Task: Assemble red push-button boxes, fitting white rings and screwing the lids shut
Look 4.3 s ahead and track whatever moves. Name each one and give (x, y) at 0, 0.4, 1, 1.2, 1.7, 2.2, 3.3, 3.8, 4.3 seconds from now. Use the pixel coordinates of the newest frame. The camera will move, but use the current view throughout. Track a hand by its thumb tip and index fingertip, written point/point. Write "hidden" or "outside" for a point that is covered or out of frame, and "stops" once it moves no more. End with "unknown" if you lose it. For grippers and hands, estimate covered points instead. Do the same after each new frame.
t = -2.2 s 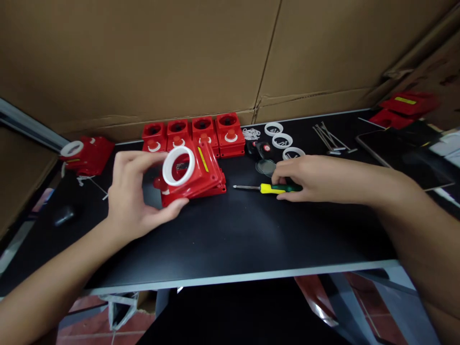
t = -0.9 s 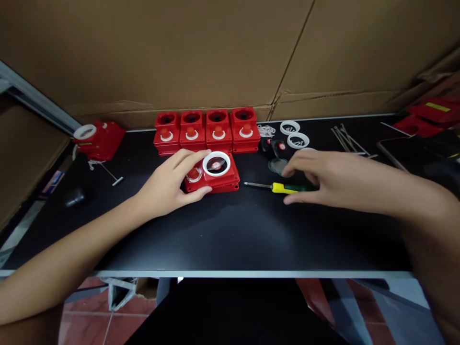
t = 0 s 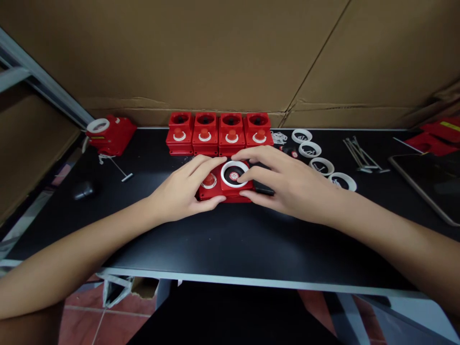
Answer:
small silver screw: hidden hidden hidden hidden (341, 199) (342, 201) (344, 201) (348, 188) (310, 176)
left hand: (221, 195)/(227, 163) (222, 195)/(230, 164) (222, 196)/(231, 166) (221, 196)/(231, 160) (222, 192)/(237, 175) (222, 199)/(228, 153) (218, 195)/(224, 159) stops
right hand: (245, 192)/(242, 181) (244, 193)/(236, 178) (267, 187)/(256, 164) (307, 174)/(296, 162) (356, 178)/(359, 181) (339, 196)/(352, 210) (346, 200)/(351, 213) (350, 190)/(347, 195) (318, 179)/(317, 179)

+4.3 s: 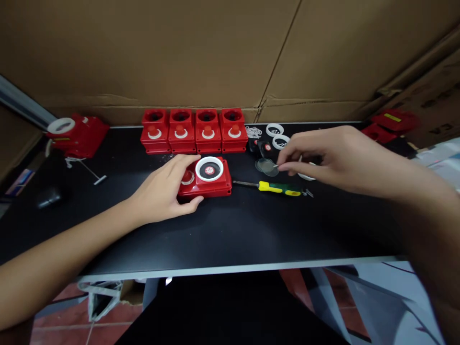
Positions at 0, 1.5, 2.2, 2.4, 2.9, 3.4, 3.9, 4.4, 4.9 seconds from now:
green and yellow screwdriver: (272, 188) (272, 188) (272, 188) (272, 188) (272, 188) (273, 189) (273, 189) (295, 154) (278, 151)
small silver screw: (275, 167) hidden (227, 185) stops
right hand: (279, 168)/(282, 169) (228, 222)/(231, 231) (229, 185)/(230, 186) (228, 186)/(230, 187) (228, 185)/(231, 187) (235, 184)/(239, 183) (280, 194)/(281, 187) (285, 168)/(288, 155) unknown

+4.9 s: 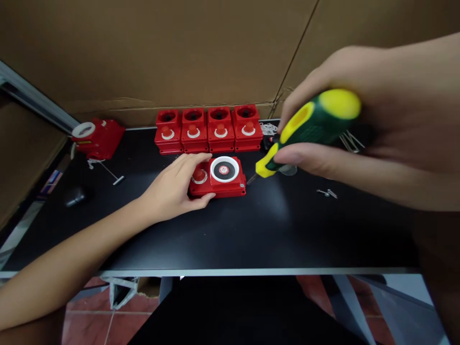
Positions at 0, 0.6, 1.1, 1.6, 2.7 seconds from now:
green and yellow screwdriver: (304, 148) (277, 143) (281, 144) (283, 143) (269, 145)

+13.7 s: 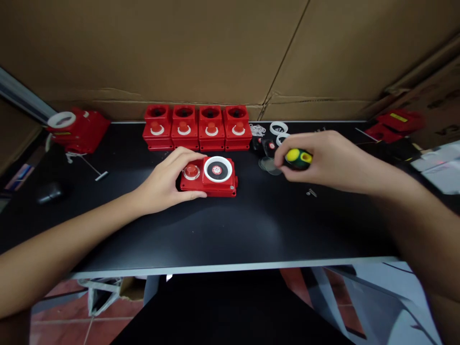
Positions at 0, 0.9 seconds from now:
green and yellow screwdriver: (296, 159) (268, 160)
right hand: (282, 170)/(277, 168) (233, 161)/(239, 153)

